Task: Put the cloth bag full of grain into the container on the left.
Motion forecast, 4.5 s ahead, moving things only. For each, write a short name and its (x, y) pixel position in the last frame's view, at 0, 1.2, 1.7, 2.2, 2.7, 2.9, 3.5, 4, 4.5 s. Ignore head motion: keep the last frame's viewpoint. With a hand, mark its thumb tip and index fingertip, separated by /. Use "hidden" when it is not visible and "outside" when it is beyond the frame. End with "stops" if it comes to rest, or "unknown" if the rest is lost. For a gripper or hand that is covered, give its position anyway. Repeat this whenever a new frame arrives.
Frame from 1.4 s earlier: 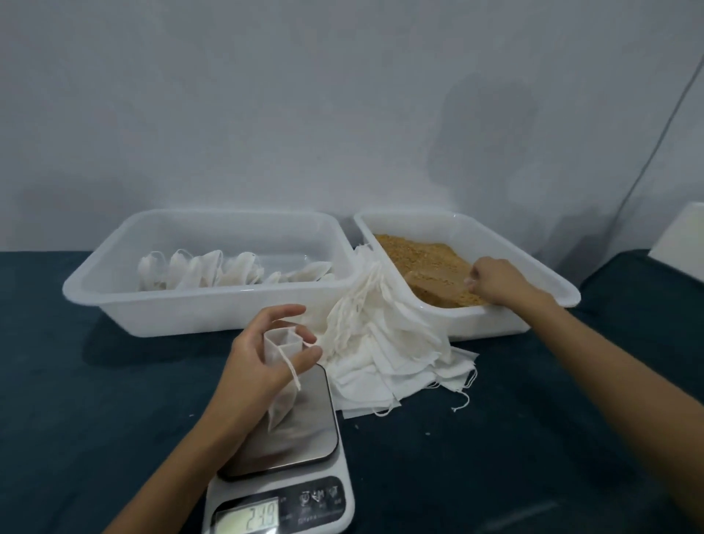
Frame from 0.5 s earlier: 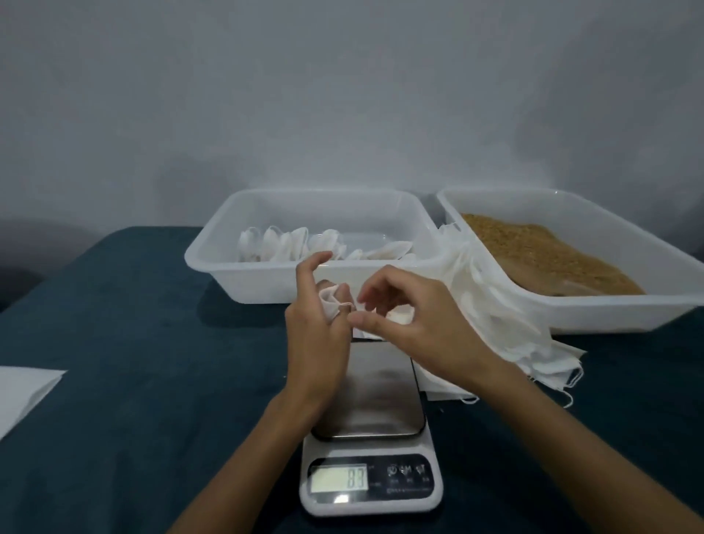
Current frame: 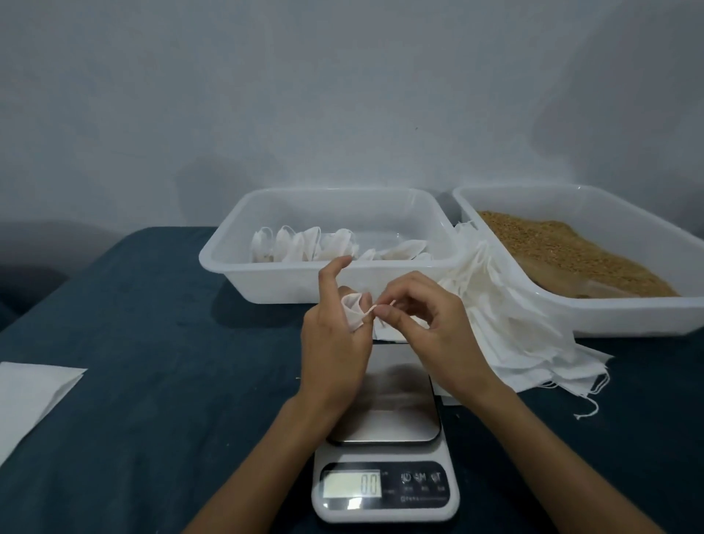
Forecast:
white drawstring cloth bag: (353, 313) (286, 214) hidden hidden hidden hidden hidden hidden hidden
white drawstring cloth bag: hidden (392, 323) (392, 323) (390, 321) (399, 299) (386, 280) (397, 295) (419, 278) (396, 296)
left hand: (368, 295)/(352, 259) (278, 214)/(285, 228) (347, 248)/(340, 255) (376, 310)/(368, 320) (377, 285)/(379, 287) (356, 267)/(364, 268) (377, 267)/(384, 273) (394, 288)/(387, 307) (394, 279)/(390, 299)
right hand: (376, 310)/(379, 311) (475, 247)/(463, 246) (498, 236)/(483, 236) (491, 240)/(476, 239) (458, 253)/(446, 256) (449, 258)/(439, 261) (410, 285)/(405, 273) (452, 255)/(435, 256) (389, 298)/(391, 281)

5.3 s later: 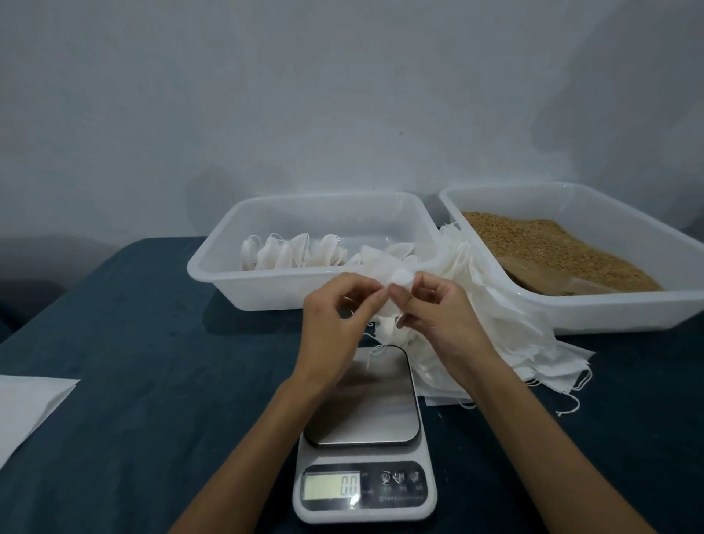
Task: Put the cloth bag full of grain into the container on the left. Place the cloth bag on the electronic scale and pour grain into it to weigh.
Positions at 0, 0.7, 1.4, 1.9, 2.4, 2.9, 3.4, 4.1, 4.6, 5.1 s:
white drawstring cloth bag: (387, 272) (375, 277) (377, 300) (379, 300) (375, 309) (379, 317) (368, 352) stops
clear plastic scoop: (547, 279) (547, 279) (547, 279) (547, 279) (547, 279) (547, 279) (547, 279) (558, 275) (539, 233) (435, 282)
left hand: (384, 294)/(382, 294) (371, 282)/(372, 296) (375, 316)/(383, 273) (370, 317)/(373, 275) (377, 326)/(376, 287) (394, 328)/(387, 303) (404, 346)/(395, 314) (406, 344)/(397, 314) (406, 344)/(398, 315) (406, 343)/(394, 320)
right hand: (389, 287)/(397, 299) (385, 282)/(380, 285) (394, 277)/(392, 282) (398, 269)/(395, 292) (384, 280)/(377, 310) (439, 257)/(381, 297) (520, 211)/(518, 214) (578, 295)/(587, 273) (578, 253)/(573, 235) (481, 275)/(460, 259)

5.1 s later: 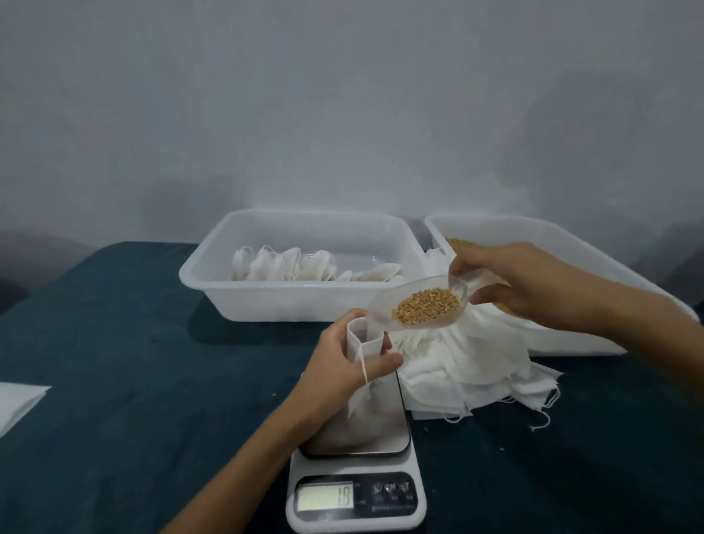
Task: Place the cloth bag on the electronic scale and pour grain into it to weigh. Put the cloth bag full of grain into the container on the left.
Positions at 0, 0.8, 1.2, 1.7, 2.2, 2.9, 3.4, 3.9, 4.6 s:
clear plastic scoop: (429, 302) (420, 295) (417, 297) (418, 297) (417, 297) (405, 283) (483, 240) (517, 295) (517, 296)
left hand: (402, 358)/(390, 335) (401, 353)/(394, 328) (401, 355)/(391, 325) (401, 357)/(385, 323) (401, 356)/(388, 322) (395, 350)/(384, 314) (396, 350)/(380, 310) (386, 345)/(375, 308) (382, 338)/(367, 301)
right hand: (469, 298)/(452, 282) (475, 282)/(446, 265) (474, 281)/(444, 263) (471, 281)/(443, 264) (472, 277)/(443, 258) (464, 240)/(427, 248) (510, 257)/(513, 237) (541, 313)/(550, 303) (440, 271)/(439, 262)

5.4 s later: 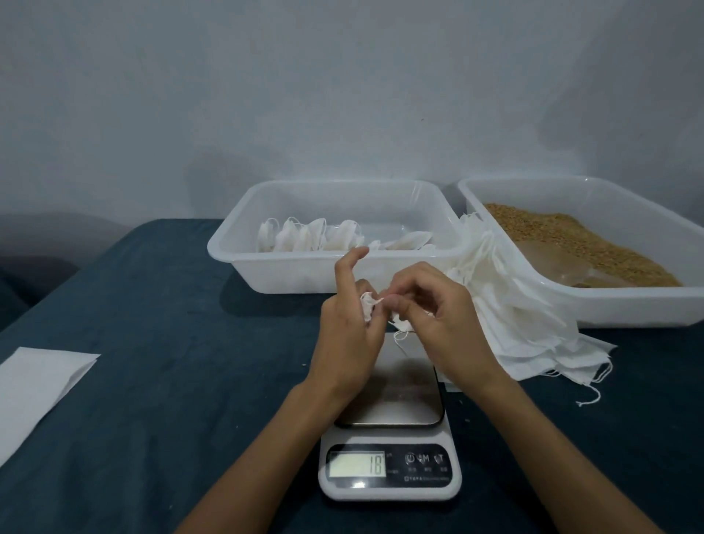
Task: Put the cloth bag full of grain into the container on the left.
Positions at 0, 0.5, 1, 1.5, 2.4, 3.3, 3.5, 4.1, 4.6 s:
white drawstring cloth bag: (370, 310) (383, 295) (386, 230) (414, 237) stops
white drawstring cloth bag: hidden hidden hidden (418, 319) (456, 276) (443, 275) (438, 284) (427, 280) (434, 278)
left hand: (387, 293)/(370, 249) (387, 291)/(385, 299) (395, 209)/(389, 214) (420, 322)/(402, 323) (446, 280)/(443, 298) (427, 288)/(428, 283) (422, 288)/(425, 283) (409, 280)/(411, 276) (406, 270)/(413, 279)
right hand: (388, 299)/(389, 302) (468, 254)/(470, 265) (531, 241)/(520, 248) (517, 246)/(507, 252) (496, 250)/(493, 259) (446, 295)/(464, 291) (451, 298)/(431, 294) (450, 282)/(452, 291) (460, 274)/(458, 287)

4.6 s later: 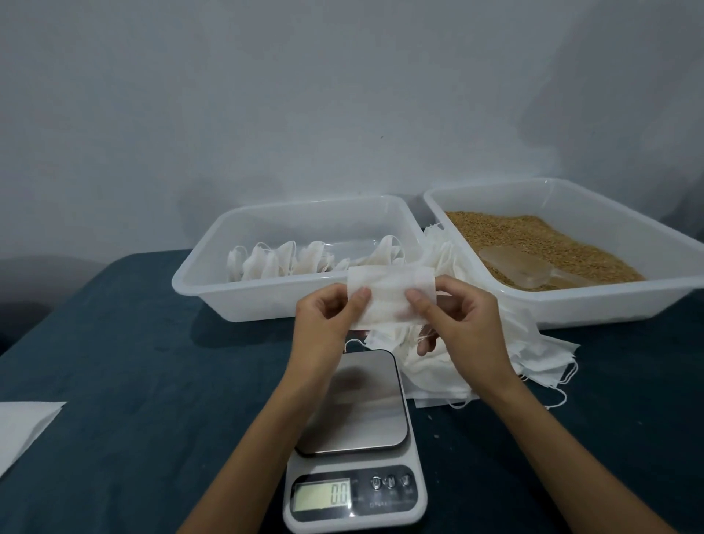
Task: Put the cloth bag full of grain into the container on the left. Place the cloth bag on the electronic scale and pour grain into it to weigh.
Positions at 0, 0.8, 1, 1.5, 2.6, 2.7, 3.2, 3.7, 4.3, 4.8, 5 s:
white drawstring cloth bag: (391, 295) (387, 310) (392, 314) (389, 301) (374, 351) (371, 359) (349, 358) stops
clear plastic scoop: (525, 268) (525, 268) (525, 268) (525, 268) (525, 268) (525, 268) (525, 268) (529, 259) (532, 269) (539, 240) (495, 236)
left hand: (364, 290)/(372, 298) (370, 315)/(376, 302) (375, 316)/(381, 307) (365, 304)/(372, 296) (414, 339)/(407, 309) (418, 344)/(410, 306) (387, 343)/(372, 316) (389, 346)/(377, 316) stops
right hand: (413, 291)/(416, 302) (387, 278)/(407, 305) (386, 266)/(427, 303) (390, 259)/(396, 293) (333, 271)/(364, 327) (331, 289)/(365, 342) (517, 247)/(526, 235) (570, 272)/(573, 261) (575, 272)/(571, 263) (579, 262)/(577, 247) (536, 256)/(528, 242)

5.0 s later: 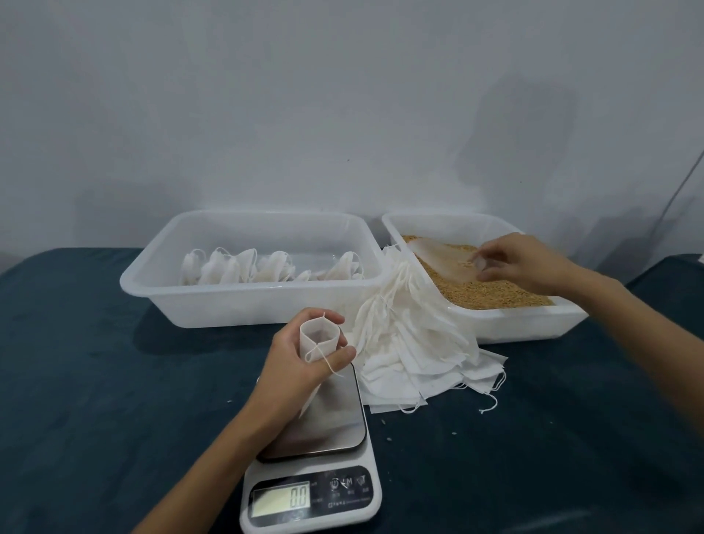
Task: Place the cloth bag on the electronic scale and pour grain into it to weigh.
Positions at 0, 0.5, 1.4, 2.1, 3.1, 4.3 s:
white drawstring cloth bag: (317, 361) (319, 361) (324, 365) (318, 374) stops
clear plastic scoop: (451, 259) (380, 304) (372, 300) (369, 301) (385, 246) (456, 298)
left hand: (353, 351)/(344, 327) (354, 351)/(346, 324) (355, 355)/(344, 328) (357, 352)/(342, 317) (355, 348)/(337, 310) (351, 343)/(338, 313)
right hand: (477, 279)/(471, 268) (418, 300)/(392, 277) (415, 283)/(385, 268) (413, 282)/(384, 266) (426, 251)/(414, 223) (301, 341)/(325, 333)

